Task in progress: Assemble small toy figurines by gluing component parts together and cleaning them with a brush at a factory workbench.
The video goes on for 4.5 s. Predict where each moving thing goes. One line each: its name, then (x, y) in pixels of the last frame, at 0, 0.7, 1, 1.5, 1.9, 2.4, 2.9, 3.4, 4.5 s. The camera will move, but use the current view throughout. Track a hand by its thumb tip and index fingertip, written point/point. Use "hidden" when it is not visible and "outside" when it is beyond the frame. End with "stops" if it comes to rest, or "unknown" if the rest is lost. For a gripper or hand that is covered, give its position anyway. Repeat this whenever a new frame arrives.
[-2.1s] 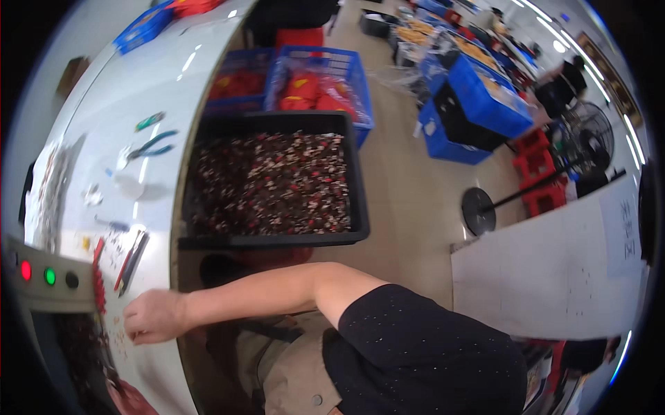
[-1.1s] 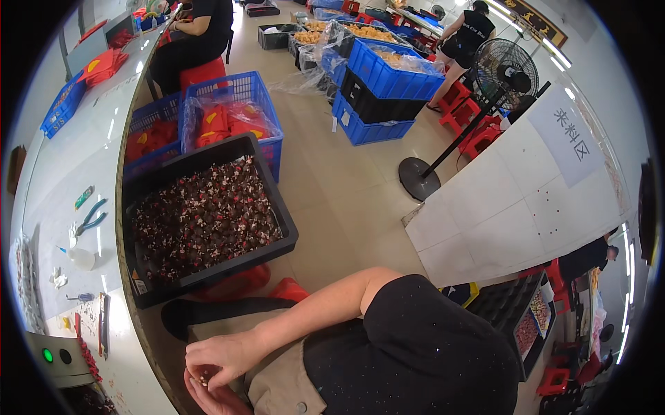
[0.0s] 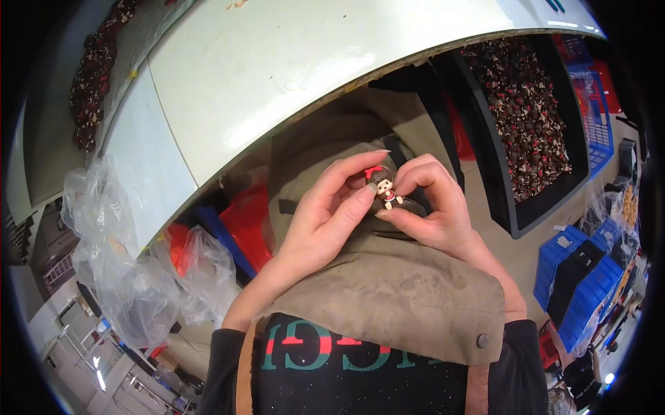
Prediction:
small brown monkey figurine with red bow: (383, 187) (317, 182) (312, 182) (315, 184) (314, 184) (307, 186) (306, 191) (304, 187) (272, 177)
left hand: (369, 193)/(378, 154) (303, 193)/(308, 155) (300, 194)/(304, 156) (299, 196)/(308, 160) (298, 196)/(304, 160) (292, 192)/(298, 160) (288, 182)/(300, 170) (281, 174)/(301, 169) (241, 156)/(274, 140)
right hand: (384, 217)/(400, 192) (323, 211)/(332, 181) (319, 208)/(326, 181) (322, 209)/(328, 183) (324, 208)/(330, 180) (317, 212)/(325, 181) (313, 214)/(313, 182) (309, 213)/(316, 176) (384, 30)/(387, 1)

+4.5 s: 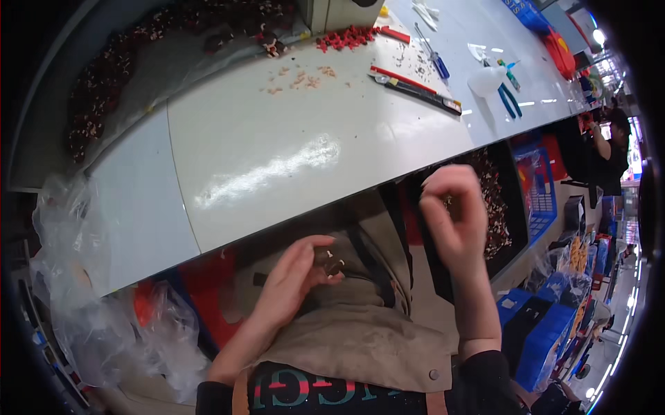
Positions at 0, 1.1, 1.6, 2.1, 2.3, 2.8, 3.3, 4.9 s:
small brown monkey figurine with red bow: (330, 264) (311, 282) (318, 283) (314, 284) (315, 285) stops
black utility knife: (418, 93) (385, 265) (359, 285) (358, 286) (359, 287) (365, 291) (364, 292) (359, 291)
left hand: (311, 248)/(329, 238) (317, 300)/(326, 264) (324, 299)/(330, 262) (321, 301)/(327, 264) (323, 302)/(328, 266) (324, 306)/(330, 269) (324, 308)/(330, 271) (328, 304)/(333, 267)
right hand: (422, 202)/(429, 190) (371, 272)/(358, 259) (365, 287)/(349, 273) (360, 289)/(345, 277) (362, 289)/(346, 278) (365, 293)/(349, 280) stops

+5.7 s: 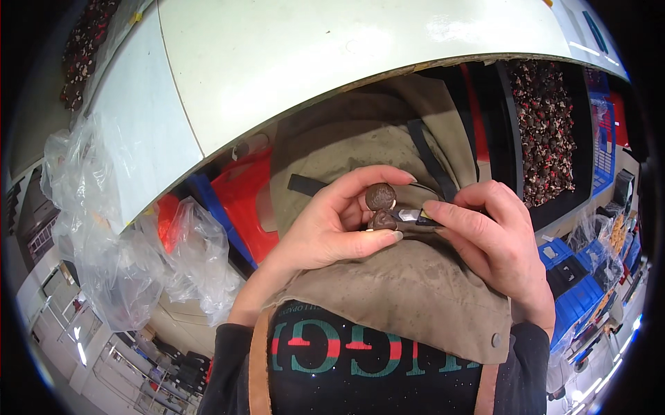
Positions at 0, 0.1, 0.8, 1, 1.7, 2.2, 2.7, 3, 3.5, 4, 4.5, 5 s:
small brown monkey figurine with red bow: (381, 206) (382, 206) (383, 206) (384, 208) (380, 207) (379, 207) (379, 207) (380, 207) (382, 207) (378, 220) (393, 228) (454, 167)
black utility knife: (424, 217) (424, 217) (429, 217) (429, 219) (431, 220) (428, 216) (427, 215) (429, 212) (497, 162) (510, 29) (521, 15) (530, 2)
left hand: (396, 245)/(405, 176) (398, 245)/(406, 175) (394, 246)/(405, 170) (394, 248)/(405, 169) (387, 245)/(401, 171) (387, 245)/(401, 170) (388, 243)/(402, 170) (389, 245)/(403, 170) (389, 246)/(405, 166) (385, 258)/(398, 173) (405, 261)/(418, 177) (455, 208)/(462, 99)
right hand: (454, 233)/(437, 207) (454, 233)/(437, 207) (454, 231)/(440, 205) (453, 233)/(438, 206) (450, 232)/(438, 207) (448, 229)/(432, 202) (448, 228)/(431, 201) (450, 227)/(435, 203) (502, 179)/(497, 151) (514, 57)/(513, 23) (526, 7)/outside unknown

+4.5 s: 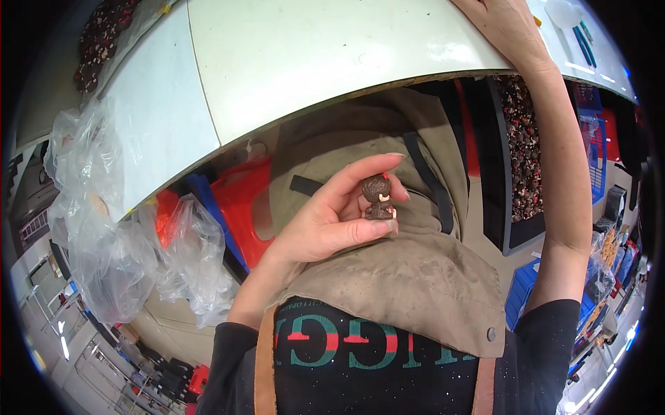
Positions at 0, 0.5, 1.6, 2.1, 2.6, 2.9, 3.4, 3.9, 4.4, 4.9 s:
small brown monkey figurine with red bow: (377, 197) (422, 128) (370, 160) (379, 184) (376, 174) (375, 173) (376, 172) (372, 170) (370, 159) (375, 151)
black utility knife: (485, 12) outside stops
red-handled paintbrush: outside outside (453, 105) (450, 171) (449, 154) (472, 137) (471, 145) (479, 142) (485, 139) (511, 125)
left hand: (390, 228)/(398, 152) (427, 161)/(428, 79) (379, 188)/(387, 142) (386, 209)/(394, 163) (384, 197)/(393, 152) (388, 200)/(396, 149) (391, 196)/(400, 146) (383, 199)/(393, 141) (381, 180)/(389, 131) (385, 176)/(389, 115)

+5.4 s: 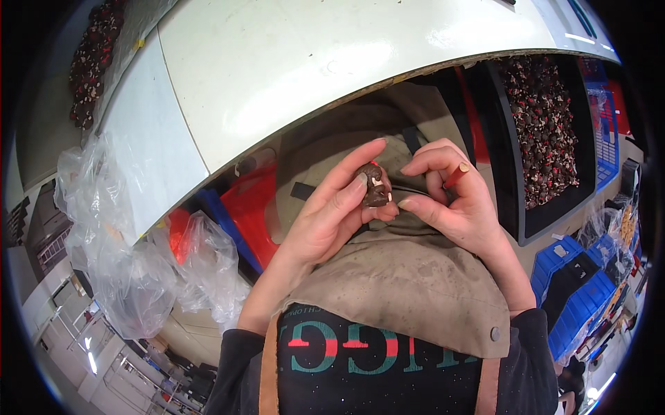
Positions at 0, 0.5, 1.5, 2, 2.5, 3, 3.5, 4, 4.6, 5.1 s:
small brown monkey figurine with red bow: (374, 186) (386, 192) (385, 195) (381, 193) (379, 187) (391, 167) (379, 201) (381, 189) (404, 225) (390, 185)
red-handled paintbrush: (456, 175) (426, 183) (405, 186) (404, 182) (401, 181) (508, 60) hidden outside stops
left hand: (357, 181)/(377, 143) (371, 187)/(381, 139) (368, 177)/(379, 142) (362, 190)/(379, 143) (361, 183)/(373, 146) (373, 156)/(388, 124) (384, 234)/(379, 155) (382, 227)/(378, 137) (406, 249)/(381, 144) (387, 206)/(372, 129)
right hand: (407, 205)/(410, 173) (385, 226)/(384, 159) (377, 226)/(366, 168) (373, 220)/(361, 166) (368, 218)/(353, 165) (612, 114)/(594, 63) (556, 30)/(550, 3) (511, 124)/(506, 47) (415, 222)/(395, 184) (404, 195)/(391, 155)

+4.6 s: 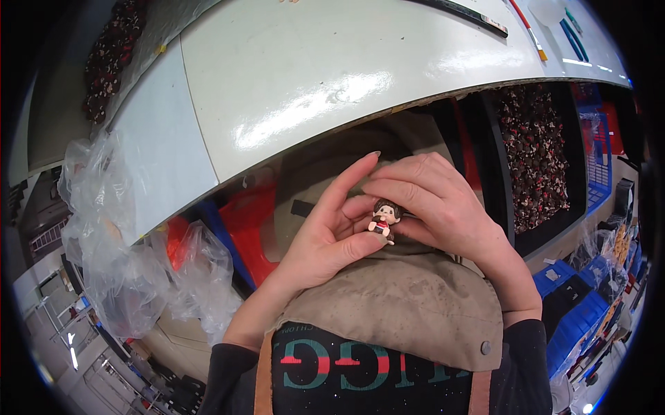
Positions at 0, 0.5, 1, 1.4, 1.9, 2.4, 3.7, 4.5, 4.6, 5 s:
small brown monkey figurine with red bow: (383, 220) (373, 188) (353, 179) (356, 177) (360, 188) (356, 190) (361, 181) (361, 114) (360, 105) (566, 159)
left hand: (383, 237)/(367, 156) (369, 203)/(361, 144) (337, 185)/(347, 145) (338, 180)/(352, 149) (339, 179)/(356, 168) (331, 180)/(351, 176) (334, 169)/(362, 169) (322, 90)/(357, 104) (320, 82)/(354, 95) (315, 198)/(362, 185)
right hand: (394, 220)/(376, 184) (386, 198)/(374, 163) (370, 199)/(370, 176) (371, 196)/(375, 178) (378, 199)/(379, 183) (374, 196)/(369, 188) (379, 191)/(381, 184) (380, 133)/(371, 83) (376, 126)/(366, 75) (559, 168)/(565, 151)

